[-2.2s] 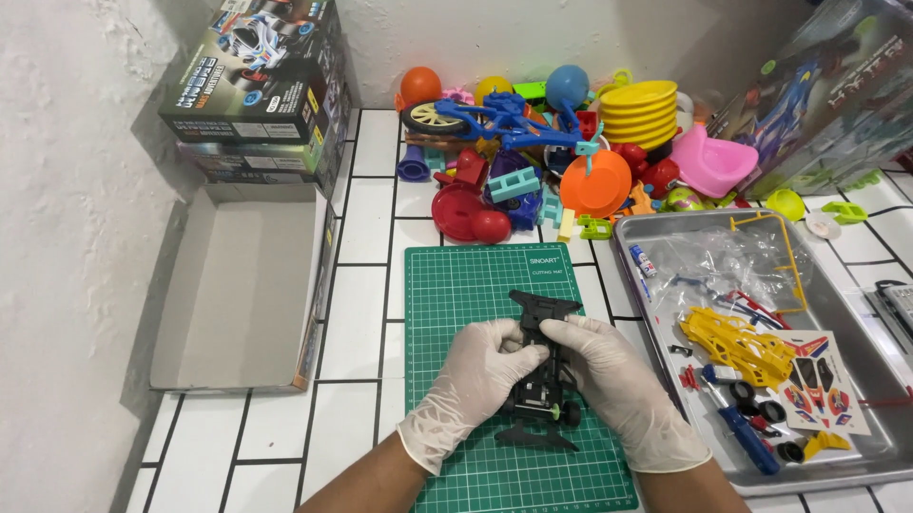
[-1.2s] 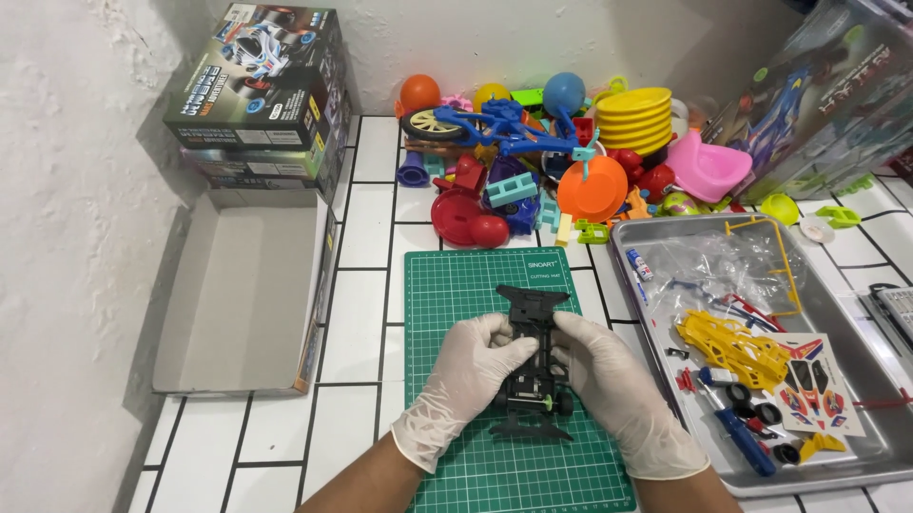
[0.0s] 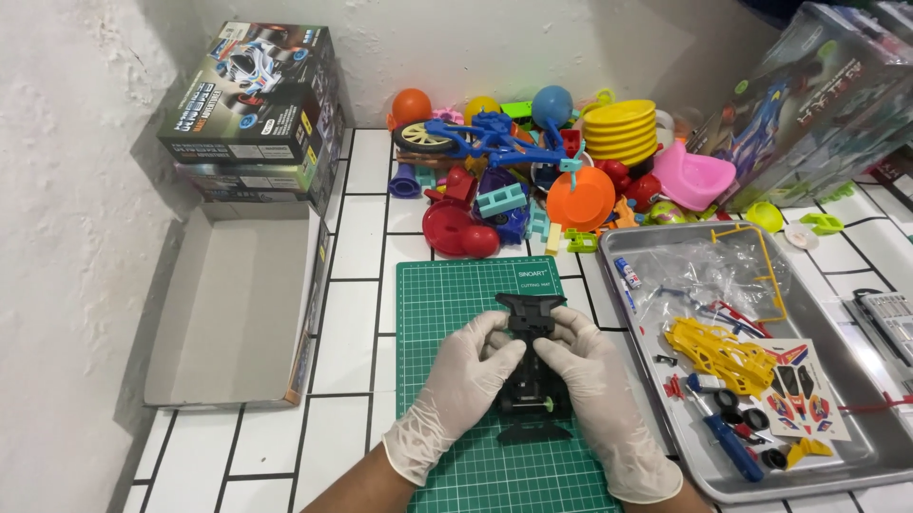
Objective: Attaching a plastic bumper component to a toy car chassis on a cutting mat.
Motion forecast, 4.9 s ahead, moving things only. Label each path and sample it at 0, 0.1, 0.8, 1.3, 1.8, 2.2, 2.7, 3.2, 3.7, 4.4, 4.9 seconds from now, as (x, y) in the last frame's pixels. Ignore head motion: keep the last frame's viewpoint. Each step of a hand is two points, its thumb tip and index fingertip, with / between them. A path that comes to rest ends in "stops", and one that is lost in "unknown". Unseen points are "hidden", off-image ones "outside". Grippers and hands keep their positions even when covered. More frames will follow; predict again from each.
left hand: (524, 343)/(531, 331) (528, 346)/(534, 333) (516, 341)/(518, 342) (514, 337)/(519, 336) (506, 324)/(521, 335) (508, 325)/(521, 339) (517, 343)/(518, 337) (511, 342)/(508, 347) (513, 342)/(512, 342) (526, 351)/(530, 330) (527, 357)/(530, 333)

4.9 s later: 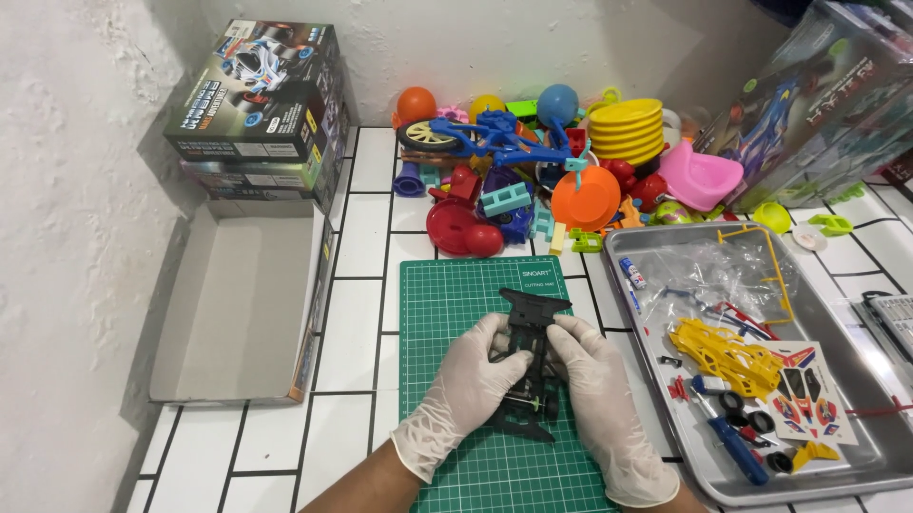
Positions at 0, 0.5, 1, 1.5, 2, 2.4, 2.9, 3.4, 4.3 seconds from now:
black toy car chassis: (529, 366) (535, 369) (541, 373) (532, 371) (523, 366) (514, 343) (495, 339) (503, 338) (511, 344)
small blue and silver motor: (709, 385) (709, 385) (709, 385) (709, 385) (709, 385) (709, 385) (709, 385) (707, 387) (675, 349)
left hand: (531, 357)/(533, 333) (518, 336)/(538, 340) (519, 324)/(516, 360) (534, 351)/(551, 337) (524, 353)/(536, 362) (499, 349)/(521, 323) (462, 387)/(475, 310) (483, 308)/(511, 319) (492, 307)/(543, 310)
right hand: (552, 329)/(541, 321) (551, 329)/(548, 318) (549, 331)/(532, 338) (553, 334)/(550, 326) (560, 329)/(554, 312) (652, 335)/(643, 346) (711, 373)/(697, 368) (705, 388)/(679, 371) (694, 363)/(677, 350)

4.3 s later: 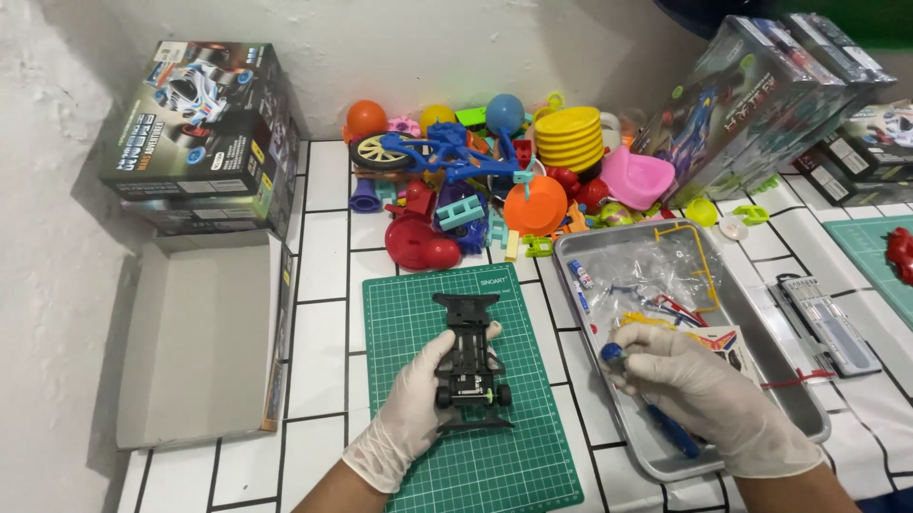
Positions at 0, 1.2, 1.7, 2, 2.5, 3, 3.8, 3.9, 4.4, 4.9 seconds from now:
black toy car chassis: (469, 362) (478, 371) (477, 377) (480, 378) (478, 378) (476, 378) (470, 369) (465, 360) (464, 341) (466, 329)
small blue and silver motor: (615, 353) (522, 378) (485, 400) (483, 402) (475, 407) (472, 406) (466, 396) (467, 387) (465, 358) (466, 348)
left hand: (450, 329)/(497, 327) (457, 338)/(505, 341) (461, 340)/(507, 344) (463, 343)/(507, 345) (462, 344)/(507, 344) (460, 345)/(504, 344) (452, 337)/(498, 337) (453, 326)/(496, 322) (457, 330)/(487, 333) (470, 345)/(482, 330)
right hand: (632, 365)/(618, 351) (526, 393)/(518, 374) (496, 413)/(481, 384) (493, 416)/(481, 385) (484, 419)/(472, 388) (483, 416)/(469, 386) (483, 408)/(474, 367) (511, 393)/(514, 358) (480, 351)/(466, 344) (466, 347)/(454, 334)

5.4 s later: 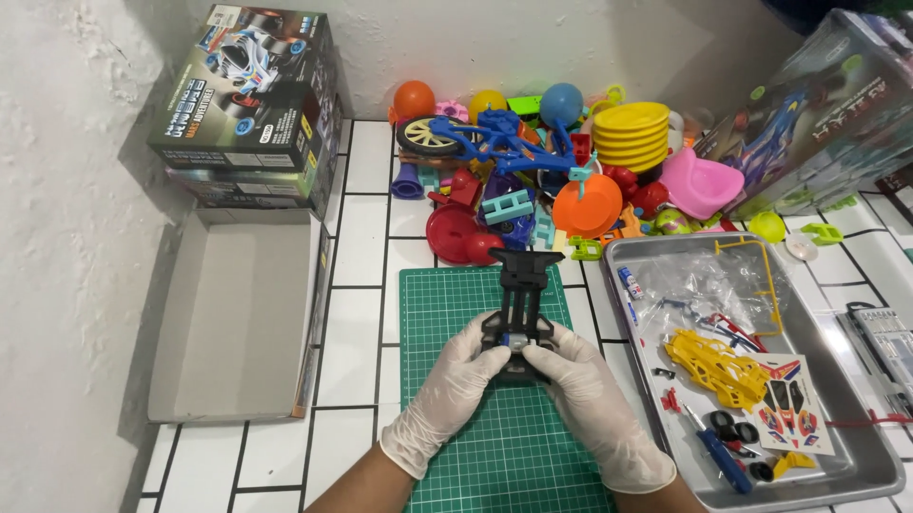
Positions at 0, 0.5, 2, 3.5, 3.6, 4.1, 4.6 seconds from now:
right hand: (525, 347)/(510, 323) (528, 355)/(517, 329) (539, 335)/(514, 326) (524, 341)/(517, 324) (524, 345)/(517, 321) (521, 351)/(518, 320) (535, 338)/(521, 323)

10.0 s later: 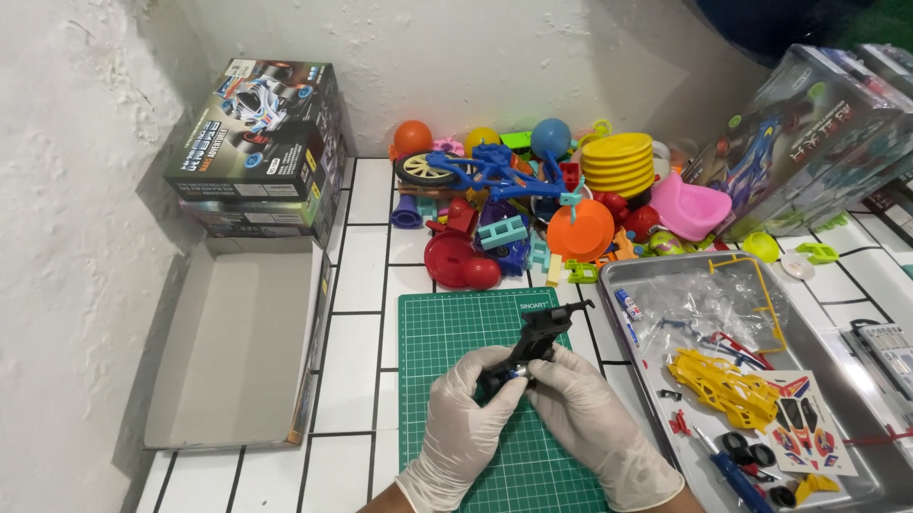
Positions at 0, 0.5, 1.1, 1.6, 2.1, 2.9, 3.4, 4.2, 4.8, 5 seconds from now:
black toy car chassis: (528, 352) (526, 350) (529, 354) (527, 345) (516, 336) (514, 347) (507, 371) (513, 391) (519, 396) (519, 398)
small blue and silver motor: (516, 372) (514, 370) (516, 374) (514, 368) (510, 362) (513, 369) (506, 394) (511, 411) (515, 419) (516, 421)
left hand: (522, 379)/(516, 354) (521, 376)/(516, 352) (524, 378)/(516, 352) (523, 373)/(515, 354) (515, 363)/(507, 343) (512, 365)/(509, 335) (495, 352)/(509, 358) (505, 367)/(511, 357) (510, 373)/(515, 363) (512, 377)/(512, 369)

